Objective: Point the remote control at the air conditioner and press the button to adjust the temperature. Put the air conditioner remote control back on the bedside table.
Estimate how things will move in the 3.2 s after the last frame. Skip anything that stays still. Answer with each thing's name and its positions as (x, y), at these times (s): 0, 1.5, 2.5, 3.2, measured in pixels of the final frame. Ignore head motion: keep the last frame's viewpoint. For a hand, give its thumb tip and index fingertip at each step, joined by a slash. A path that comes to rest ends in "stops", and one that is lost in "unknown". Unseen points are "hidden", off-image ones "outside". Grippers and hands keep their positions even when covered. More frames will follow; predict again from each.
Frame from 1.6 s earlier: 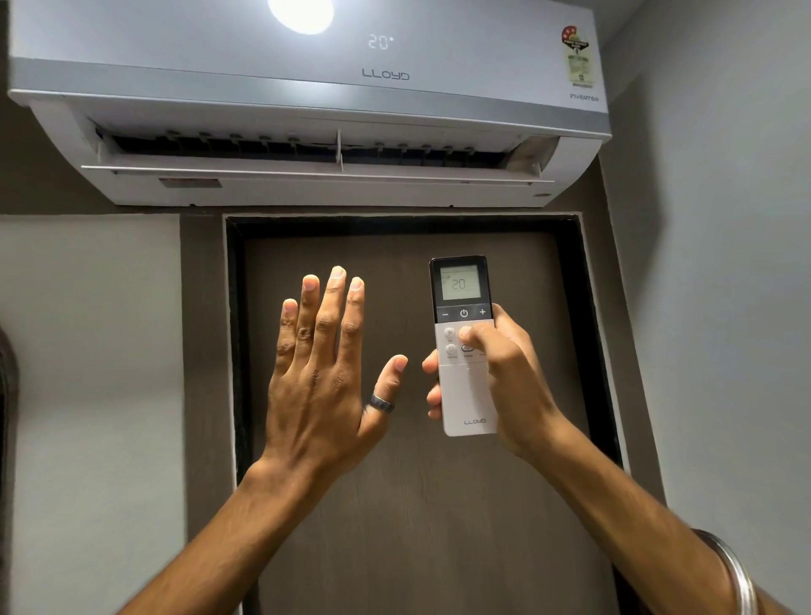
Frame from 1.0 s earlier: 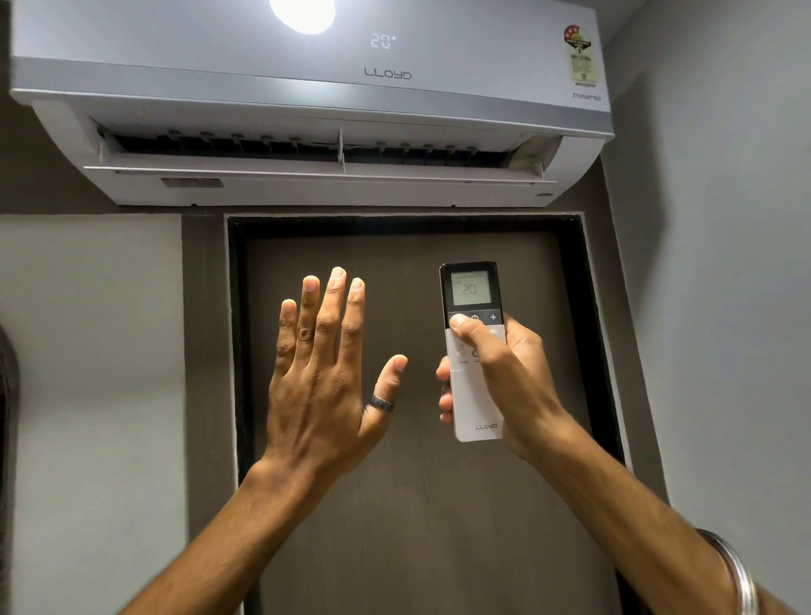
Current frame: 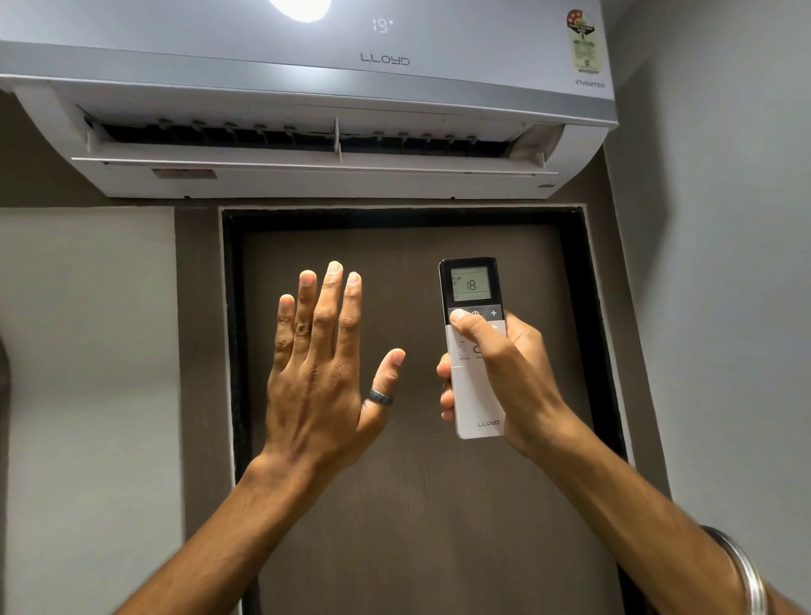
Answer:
white air conditioner remote control: (476, 349) (501, 333) outside outside
left hand: (392, 345)/(343, 274) (422, 342)/(366, 272) outside outside
right hand: (456, 308)/(455, 326) (459, 319)/(477, 316) outside outside

